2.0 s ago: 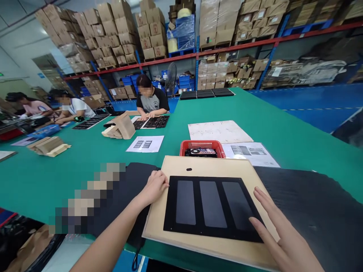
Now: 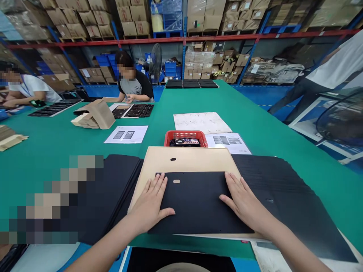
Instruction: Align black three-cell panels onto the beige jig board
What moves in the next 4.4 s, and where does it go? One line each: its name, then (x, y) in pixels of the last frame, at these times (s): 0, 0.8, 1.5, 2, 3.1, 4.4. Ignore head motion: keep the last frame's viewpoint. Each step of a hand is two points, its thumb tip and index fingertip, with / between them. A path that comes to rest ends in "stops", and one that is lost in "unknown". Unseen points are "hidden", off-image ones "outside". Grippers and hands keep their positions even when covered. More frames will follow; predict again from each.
black three-cell panel: (196, 202) (197, 200) (198, 203) (198, 202) (197, 208) (201, 208)
small black oval piece: (173, 159) (172, 159) (178, 175) (188, 176) (182, 184) (191, 177)
left hand: (175, 206)/(169, 178) (188, 209)/(171, 179) (173, 175)/(176, 182) (165, 194)/(179, 185) (165, 198)/(178, 190) (168, 191)/(184, 183)
right hand: (221, 193)/(224, 173) (177, 159)/(175, 160) (178, 173)/(181, 172) (190, 174)/(192, 178) (184, 183)/(186, 190) (193, 175)/(191, 180)

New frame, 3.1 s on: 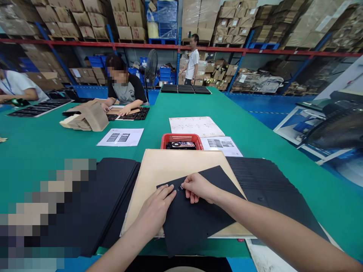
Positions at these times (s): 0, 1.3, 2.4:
black three-cell panel: (196, 209) (200, 209) (195, 185)
small black oval piece: (181, 187) (191, 178) (181, 172)
left hand: (164, 201)/(177, 192) (167, 194)/(183, 186) (173, 216)/(173, 174)
right hand: (182, 185)/(185, 191) (192, 177)/(190, 182) (221, 212)/(218, 189)

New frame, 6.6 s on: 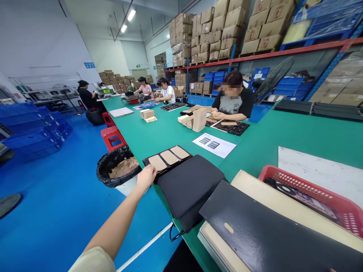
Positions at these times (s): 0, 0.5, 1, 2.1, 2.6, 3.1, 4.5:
black three-cell panel: (168, 157) (171, 160) hidden outside outside outside outside
left hand: (157, 171)/(157, 174) (154, 170)/(160, 162) unknown

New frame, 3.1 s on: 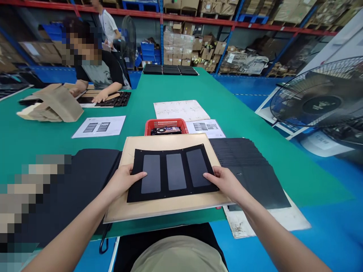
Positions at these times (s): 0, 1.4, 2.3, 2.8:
black three-cell panel: (175, 172) (175, 175) (175, 176) (170, 177)
left hand: (149, 172)/(145, 171) (136, 176)/(138, 168) (132, 170)/(132, 159) (129, 164)/(132, 165)

